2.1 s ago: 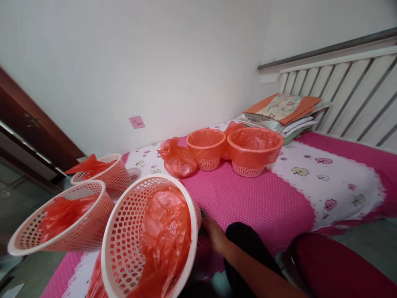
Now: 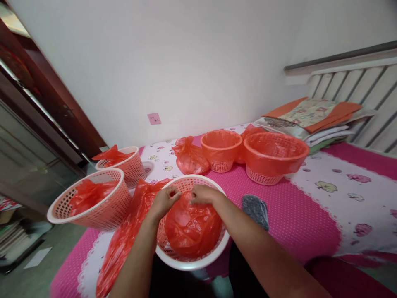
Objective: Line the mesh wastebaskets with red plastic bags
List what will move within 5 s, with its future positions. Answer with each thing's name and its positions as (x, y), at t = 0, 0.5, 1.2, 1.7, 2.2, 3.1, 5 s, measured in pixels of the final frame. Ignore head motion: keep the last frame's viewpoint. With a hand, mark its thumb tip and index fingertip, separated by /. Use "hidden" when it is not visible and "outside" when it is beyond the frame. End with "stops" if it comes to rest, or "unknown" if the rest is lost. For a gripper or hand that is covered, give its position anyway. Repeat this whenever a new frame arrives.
filled red plastic bag: (192, 223) (194, 232) (196, 229) (196, 229) (191, 223) (196, 214) (201, 211)
left hand: (182, 196)/(179, 202) (185, 221)/(184, 221) (146, 184)/(148, 187) (155, 180)/(156, 185) (154, 179)/(155, 182) (194, 215)/(195, 195) (180, 185)/(177, 176)
right hand: (192, 206)/(194, 205) (195, 212)/(198, 209) (183, 207)/(192, 205) (186, 189)/(191, 191) (191, 179)/(192, 182) (211, 165)/(207, 163) (206, 164)/(207, 167)

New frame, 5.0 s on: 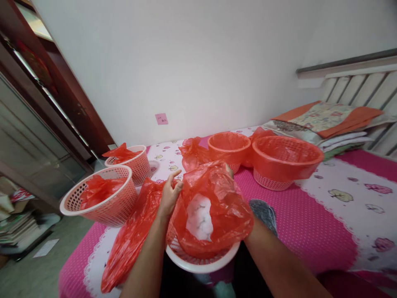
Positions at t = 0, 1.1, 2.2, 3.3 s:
filled red plastic bag: (208, 211) (198, 215) (198, 215) (202, 213)
left hand: (189, 183)/(185, 174) (172, 178)/(172, 180) (175, 175)/(177, 182) (188, 188)/(186, 192)
right hand: (214, 163)/(215, 167) (197, 177)/(197, 175) (192, 189)/(192, 177) (196, 185)/(198, 183)

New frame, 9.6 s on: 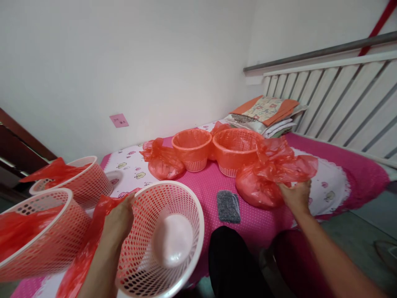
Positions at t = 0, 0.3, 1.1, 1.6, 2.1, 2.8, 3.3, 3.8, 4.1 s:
pink mesh wastebasket: (161, 238) (160, 237) (161, 238) (161, 239) (163, 239) (168, 235) (165, 234) (164, 225) (164, 228)
filled red plastic bag: (267, 177) (266, 180) (265, 186) (264, 181) (265, 183) (267, 187) stops
left hand: (129, 200)/(133, 194) (128, 202)/(131, 195) (129, 202)/(131, 194) (128, 204)/(133, 194) (127, 205)/(133, 194) (128, 207)/(134, 193) (129, 206)/(135, 194) (133, 199)/(136, 195) (133, 204)/(133, 203)

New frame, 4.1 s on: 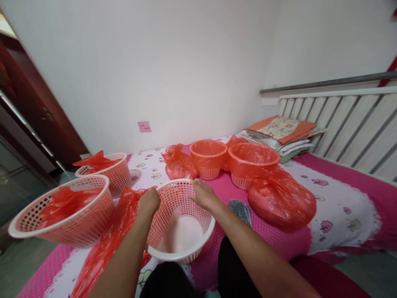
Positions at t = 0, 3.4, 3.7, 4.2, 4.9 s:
grey cleaning cloth: (239, 212) (255, 278) (236, 291) outside outside
left hand: (157, 194)/(156, 195) outside outside/(220, 271) outside outside
right hand: (191, 196)/(189, 180) (258, 254)/(259, 254) (245, 268)/(245, 269) (244, 270)/(227, 268) (233, 269)/(226, 265)

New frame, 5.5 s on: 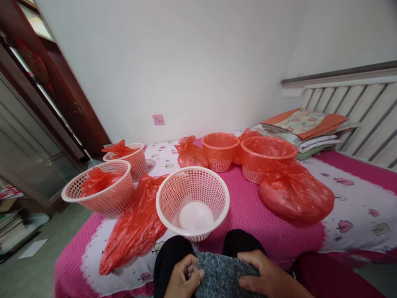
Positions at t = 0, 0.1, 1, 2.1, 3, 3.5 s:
pink mesh wastebasket: (193, 204) (193, 204) (193, 204) (208, 217) (205, 210) (206, 212)
grey cleaning cloth: (226, 276) (230, 274) (255, 246) (247, 260) (247, 254) (246, 257)
left hand: (205, 271)/(201, 274) (206, 272)/(204, 277) (183, 225)/(180, 218) (204, 250)/(210, 250) (205, 245)/(209, 243) (207, 246)/(213, 244)

